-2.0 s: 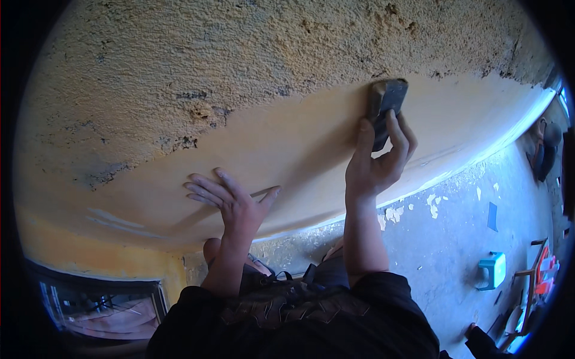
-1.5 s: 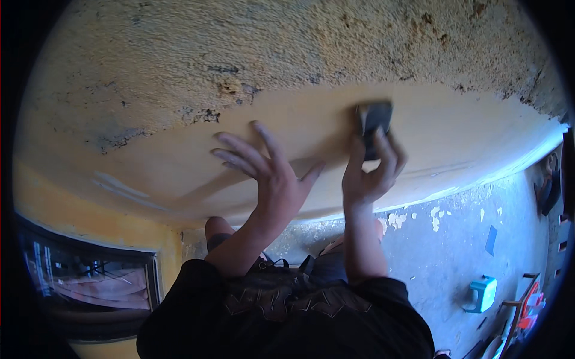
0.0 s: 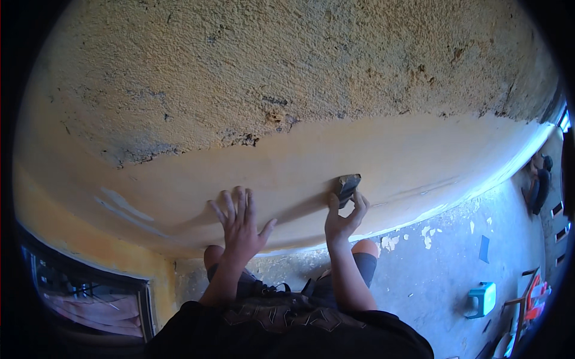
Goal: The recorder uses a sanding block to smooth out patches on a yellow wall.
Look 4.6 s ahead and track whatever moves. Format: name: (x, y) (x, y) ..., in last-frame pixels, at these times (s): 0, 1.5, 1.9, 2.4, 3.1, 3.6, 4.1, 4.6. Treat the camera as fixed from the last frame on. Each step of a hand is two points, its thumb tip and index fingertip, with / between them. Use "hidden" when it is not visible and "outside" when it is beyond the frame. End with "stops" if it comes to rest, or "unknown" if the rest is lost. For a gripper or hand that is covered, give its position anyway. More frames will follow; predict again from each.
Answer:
dark rectangular sanding block: (346, 189) (311, 232) (309, 248) (342, 244) (336, 229) (300, 241) (295, 245) (286, 249)
left hand: (275, 223)/(250, 190) (275, 244)/(272, 223) (334, 197)/(343, 162) (372, 177)/(384, 139) (318, 252)/(317, 234) (286, 259)/(283, 238) (285, 267)/(278, 245) (287, 264)/(280, 238)
right hand: (337, 192)/(358, 185) (307, 242)/(320, 226) (305, 256)/(318, 242) (335, 251)/(351, 239) (341, 234)/(352, 219) (339, 227)/(315, 213) (338, 221)/(301, 228) (314, 231)/(286, 239)

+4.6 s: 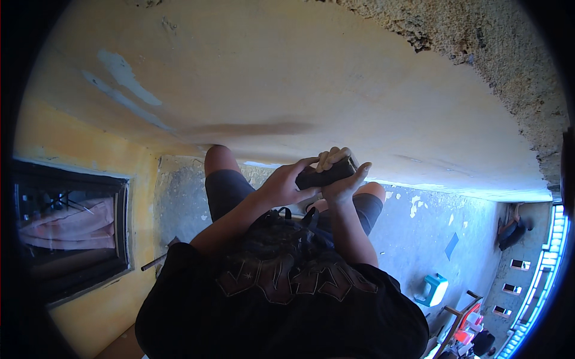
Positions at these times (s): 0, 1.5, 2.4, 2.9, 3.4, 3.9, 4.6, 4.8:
dark rectangular sanding block: (325, 174) (318, 181) (310, 171) (365, 184) (420, 146) (461, 117) (419, 140) (445, 112)
left hand: (317, 190)/(316, 158) (303, 163)/(313, 190) (295, 152)/(311, 196) (354, 151)/(362, 194) (404, 132)/(415, 100) (373, 121)/(371, 70) (374, 139)/(378, 83) (376, 133)/(374, 78)
right hand: (373, 166)/(332, 163) (362, 143)/(326, 150) (319, 189)/(311, 166) (369, 198)/(365, 182) (407, 148)/(425, 149) (444, 124)/(467, 130) (403, 137)/(428, 144) (418, 122)/(447, 130)

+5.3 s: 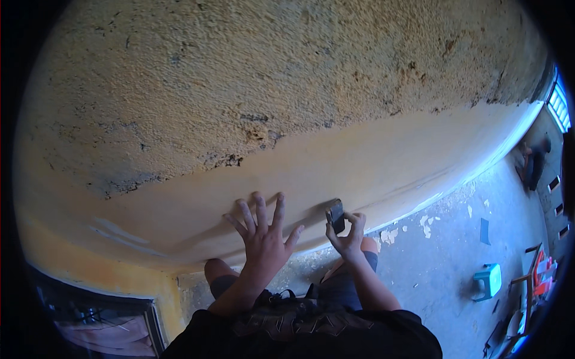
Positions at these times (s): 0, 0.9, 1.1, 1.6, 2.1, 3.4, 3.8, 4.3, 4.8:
dark rectangular sanding block: (335, 216) (321, 236) (315, 246) (321, 247) (323, 245) (388, 137) (369, 152) (338, 187) (325, 159)
left hand: (298, 229)/(276, 195) (286, 248)/(273, 225) (286, 252)/(274, 228) (296, 271)/(290, 243) (298, 185)/(262, 149) (293, 225)/(276, 198) unknown
right hand: (329, 225)/(344, 213) (315, 248)/(329, 235) (310, 256)/(323, 243) (316, 255)/(329, 243) (317, 253)/(331, 242) (368, 161)/(392, 155) (352, 169)/(379, 159) (327, 191)/(350, 183) (304, 176)/(332, 167)

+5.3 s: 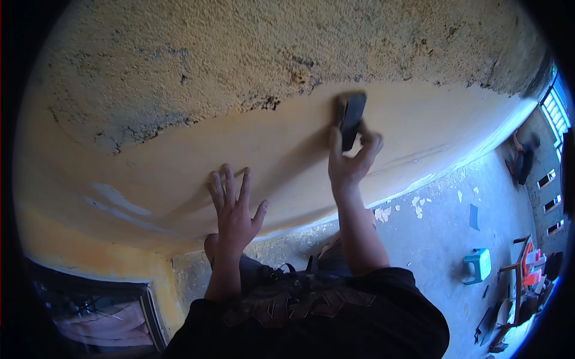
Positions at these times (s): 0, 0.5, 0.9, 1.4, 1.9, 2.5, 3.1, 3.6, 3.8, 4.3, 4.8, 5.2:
dark rectangular sanding block: (350, 119) (344, 151) (360, 161) (359, 167) (366, 156) (383, 125) (382, 151) (344, 200) (346, 215) (326, 212) (325, 207) (320, 213)
left hand: (264, 204)/(248, 172) (269, 203)/(241, 174) (287, 173)/(280, 147) (273, 174)/(238, 147) (305, 158)/(245, 138) (299, 163)/(245, 145) (298, 170)/(258, 148) (298, 185)/(275, 158) (300, 195)/(284, 166) (290, 234)/(286, 210) (281, 230)/(277, 215) (262, 201)/(237, 183)
right hand: (332, 135)/(358, 127) (337, 153)/(359, 147) (347, 163)/(368, 157) (351, 170)/(371, 162) (353, 162)/(373, 155) (369, 138)/(392, 131) (373, 151)/(391, 147) (340, 204)/(353, 198) (341, 222)/(352, 215) (322, 217)/(334, 207) (320, 214)/(331, 203) (317, 217)/(325, 208)

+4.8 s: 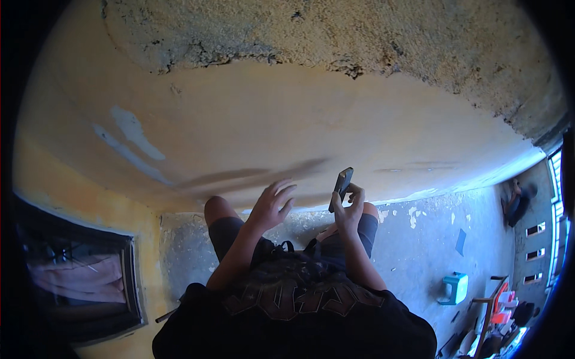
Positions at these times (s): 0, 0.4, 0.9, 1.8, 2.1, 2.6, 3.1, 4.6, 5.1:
dark rectangular sanding block: (341, 189) (333, 194) (378, 136) (392, 146) (424, 134) (333, 201) (365, 189) (421, 109) (402, 135)
left hand: (293, 203)/(292, 187) (283, 169)/(264, 144) (330, 143)/(317, 99) (309, 176)/(308, 141) (307, 177)/(302, 141) (317, 199)/(322, 172) (327, 200)/(334, 176) (303, 164)/(292, 131) (310, 173)/(297, 136)
right hand: (333, 195)/(347, 187) (329, 197)/(339, 191) (365, 145)/(386, 143) (384, 144)/(402, 143) (412, 139)/(427, 142) (331, 205)/(337, 199) (377, 189)/(362, 178) (406, 114)/(428, 114) (390, 138)/(405, 139)

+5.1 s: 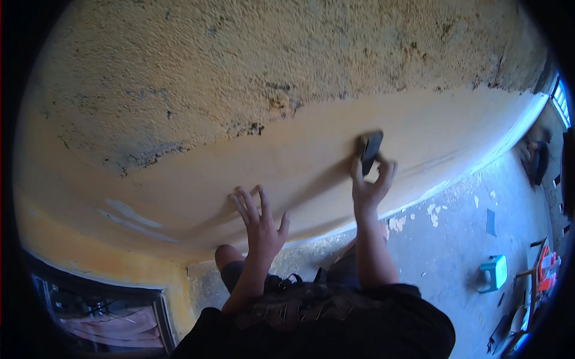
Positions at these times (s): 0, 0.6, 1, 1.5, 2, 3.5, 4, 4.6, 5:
dark rectangular sanding block: (369, 152) (395, 124) (343, 214) (348, 212) (346, 212) (336, 141) (296, 207) (337, 168) (329, 162)
left hand: (287, 215)/(260, 187) (290, 217)/(262, 190) (292, 224)/(270, 197) (301, 223)/(279, 195) (302, 225)/(282, 197) (270, 222)/(253, 193) (259, 238)/(241, 216) (256, 214)/(233, 195) (260, 194)/(232, 165)
right hand: (357, 160)/(374, 155) (381, 136)/(401, 127) (336, 222)/(350, 213) (343, 219)/(355, 208) (340, 220)/(354, 208) (321, 155)/(341, 148) (296, 214)/(304, 203) (328, 177)/(345, 169) (318, 174)/(338, 168)

